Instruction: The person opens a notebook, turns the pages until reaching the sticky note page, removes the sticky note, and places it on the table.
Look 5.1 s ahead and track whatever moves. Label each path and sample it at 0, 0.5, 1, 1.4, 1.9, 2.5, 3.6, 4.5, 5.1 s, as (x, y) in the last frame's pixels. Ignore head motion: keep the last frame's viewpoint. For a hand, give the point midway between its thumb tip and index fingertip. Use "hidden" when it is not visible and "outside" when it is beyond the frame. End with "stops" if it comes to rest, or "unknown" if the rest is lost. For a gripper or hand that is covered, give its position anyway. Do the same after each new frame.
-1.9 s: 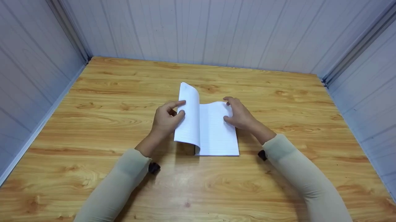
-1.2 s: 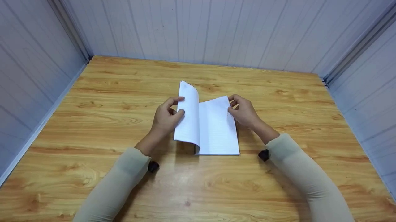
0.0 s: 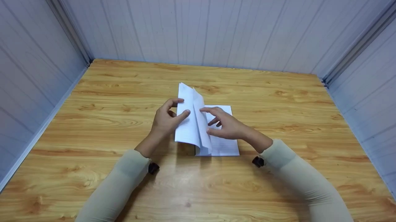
right hand: (201, 119) (198, 124) (214, 116) (221, 114) (222, 115) (221, 115) (225, 103) (217, 109) (206, 114)

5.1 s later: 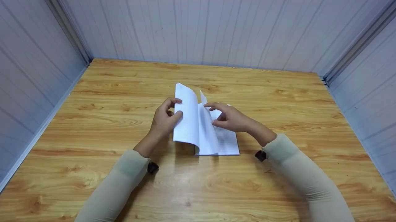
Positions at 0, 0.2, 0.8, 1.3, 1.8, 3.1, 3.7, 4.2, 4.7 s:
right hand: (206, 113) (202, 113) (197, 116) (195, 120) (209, 112) (222, 110) (223, 110) (221, 110) (225, 104)

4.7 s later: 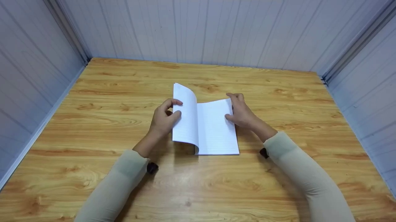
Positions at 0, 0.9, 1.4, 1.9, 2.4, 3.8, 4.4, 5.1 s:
right hand: (224, 103) (220, 104) (212, 110) (205, 116) (199, 118) (221, 111) stops

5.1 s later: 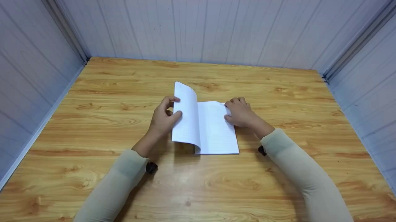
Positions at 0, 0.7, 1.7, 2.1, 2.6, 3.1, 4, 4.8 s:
right hand: (223, 109) (223, 110) (225, 106) (225, 106) (217, 105) (205, 114) (194, 118) (209, 125)

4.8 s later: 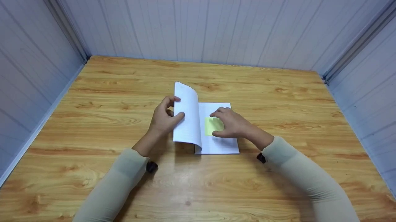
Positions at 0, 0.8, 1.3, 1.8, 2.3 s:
yellow sticky note: (215, 126) (215, 126) (213, 124) (213, 121) (215, 116)
right hand: (209, 124) (210, 126) (211, 124) (212, 121) (215, 116)

